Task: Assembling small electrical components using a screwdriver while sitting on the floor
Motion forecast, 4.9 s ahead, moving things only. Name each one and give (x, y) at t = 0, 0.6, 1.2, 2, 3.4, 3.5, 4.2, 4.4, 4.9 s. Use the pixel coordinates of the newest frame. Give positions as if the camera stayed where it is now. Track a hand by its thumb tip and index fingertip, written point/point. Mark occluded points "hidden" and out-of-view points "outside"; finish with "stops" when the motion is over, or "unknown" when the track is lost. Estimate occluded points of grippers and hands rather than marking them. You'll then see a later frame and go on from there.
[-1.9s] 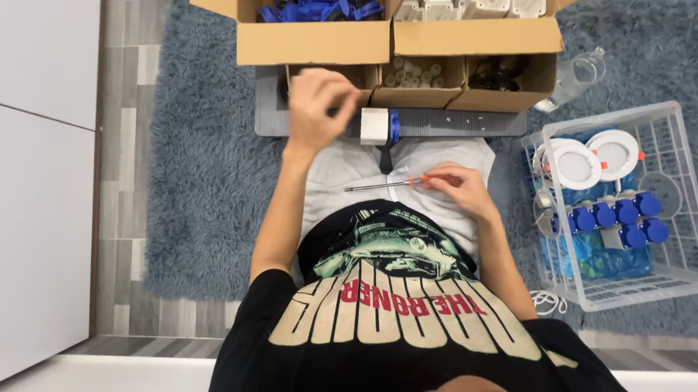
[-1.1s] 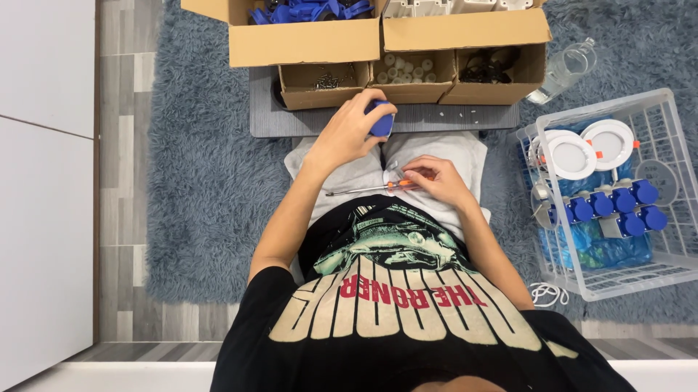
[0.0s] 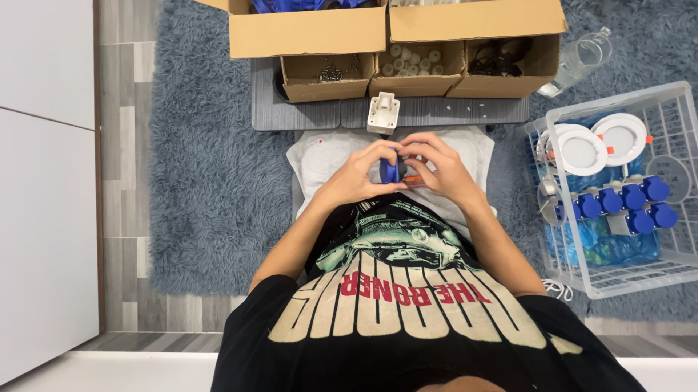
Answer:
blue socket with black core: (390, 167) (346, 154) (344, 153) (319, 150) (336, 156) stops
thin black gasket: (401, 167) (514, 86) hidden hidden hidden hidden hidden hidden hidden
left hand: (402, 187)/(392, 164) (357, 172)/(337, 149) (327, 152)/(331, 134) (326, 140)/(331, 136) (351, 143)/(348, 150) (351, 143)/(348, 149) (354, 142)/(346, 151) stops
right hand: (405, 159)/(400, 153) (533, 87)/(533, 81) (409, 184)/(408, 174) (425, 185)/(424, 171) (420, 190)/(420, 178) (421, 190)/(420, 180) (417, 192)/(417, 180) (416, 194)/(416, 183) (417, 200)/(409, 194)

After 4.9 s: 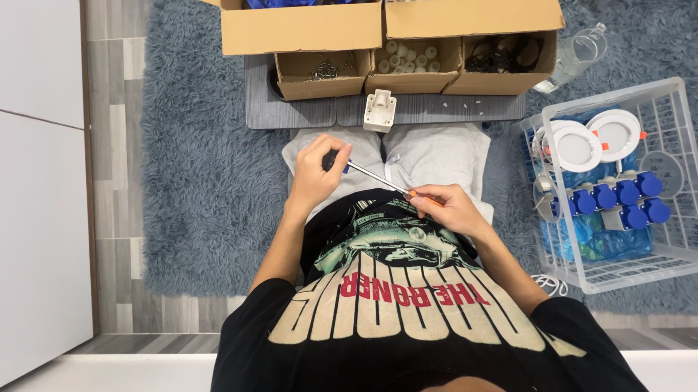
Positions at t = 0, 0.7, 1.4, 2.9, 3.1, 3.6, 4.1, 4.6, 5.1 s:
blue socket with black core: (333, 161) (329, 159) (329, 156) (332, 144) (329, 145) (326, 148) (323, 146) (321, 144) (326, 143)
orange-handled screwdriver: (405, 193) (402, 191) (400, 187) (398, 184) stops
left hand: (349, 145)/(345, 157) (349, 146)/(341, 157) (350, 143)/(339, 157) (353, 129)/(342, 146) (351, 131)/(344, 147) (343, 130)/(338, 146) (344, 130)/(338, 146) (340, 127)/(335, 144) (346, 131)/(337, 146)
right hand: (415, 201)/(407, 195) (410, 201)/(407, 189) (407, 197)/(405, 183) (411, 187)/(400, 189) (405, 191)/(403, 180) (404, 189)/(394, 187) (401, 190)/(399, 176) (401, 192)/(394, 183) (403, 190)/(402, 176)

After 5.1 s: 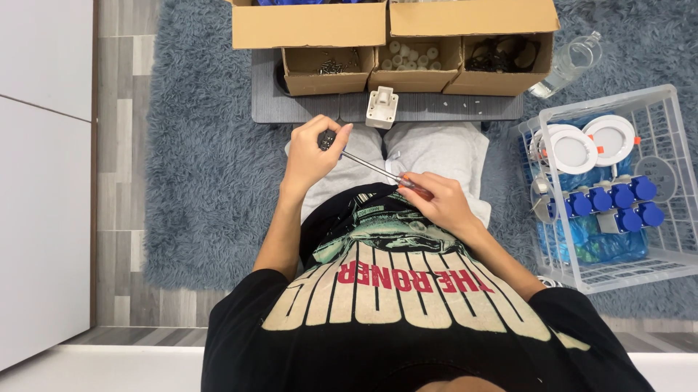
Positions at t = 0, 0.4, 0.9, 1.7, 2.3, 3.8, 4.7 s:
right hand: (402, 189)/(402, 176) (401, 193)/(398, 181) (395, 195)/(388, 188) (396, 194)/(385, 191) (395, 193)/(384, 188) (393, 194)/(391, 177) (392, 191)/(389, 173)

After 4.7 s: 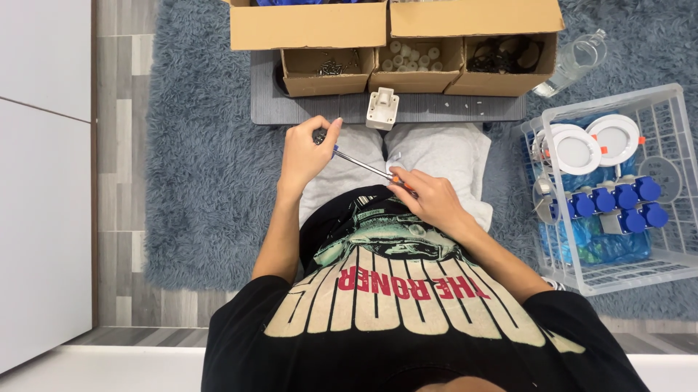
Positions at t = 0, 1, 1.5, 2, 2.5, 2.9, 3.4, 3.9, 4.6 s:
blue socket with black core: (322, 137) (313, 135) (341, 144) (380, 165) (380, 176) (384, 184) (381, 177) (379, 157) (382, 166)
orange-handled screwdriver: (390, 177) (397, 175) (401, 165) (442, 172) stops
left hand: (339, 123)/(332, 143) (337, 134)/(322, 129) (363, 153)/(357, 130) (382, 147)/(396, 155) (368, 152)/(386, 165) (374, 173)/(383, 194) (376, 163)/(393, 159) (389, 172)/(386, 140) (384, 171)/(391, 152)
right hand: (392, 187)/(389, 169) (401, 185)/(398, 170) (408, 161)/(407, 151) (368, 180)/(377, 140) (370, 197)/(379, 154) (410, 175)/(390, 170) (373, 189)/(386, 157) (392, 173)/(400, 139) (388, 177)/(385, 158)

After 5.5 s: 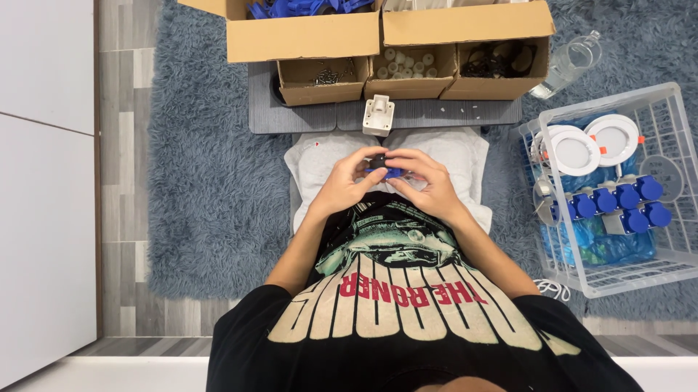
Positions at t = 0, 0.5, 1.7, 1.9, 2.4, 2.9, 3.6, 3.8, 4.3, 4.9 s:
blue socket with black core: (383, 167) (389, 167) (387, 167) (384, 167) (377, 170) (300, 18) hidden hidden hidden hidden
white plastic socket housing: (378, 115) (378, 115) (378, 115) (378, 115) (378, 115) (378, 115) (378, 115) (383, 120) (383, 125) (387, 127)
left hand: (383, 171)/(387, 149) (392, 185)/(391, 155) (392, 184)/(388, 141) (385, 175)/(390, 150) (380, 172)/(384, 150) (293, 17)/outside (372, 137)/(363, 113) (387, 143)/(371, 108) (394, 145)/(376, 108) (394, 147)/(379, 111)
right hand: (389, 179)/(387, 162) (393, 176)/(391, 152) (395, 174)/(395, 155) (392, 178)/(391, 162) (404, 166)/(397, 149) (395, 176)/(387, 162) (446, 131)/(458, 113) (445, 136)/(454, 118) (441, 139)/(449, 117) (432, 133)/(430, 132)

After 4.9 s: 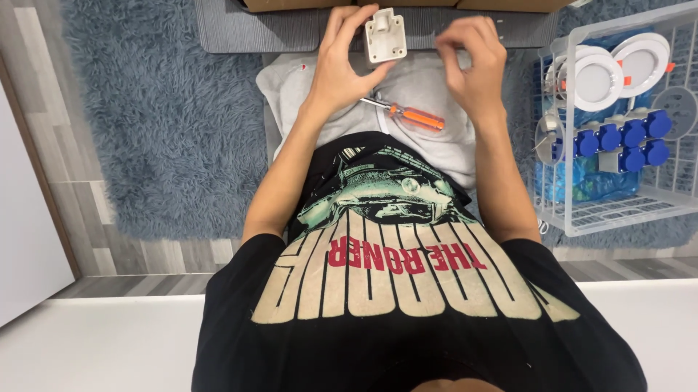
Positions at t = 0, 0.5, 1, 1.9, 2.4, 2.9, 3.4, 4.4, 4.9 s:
right hand: (442, 45)/(440, 44) (382, 30)/(377, 24) stops

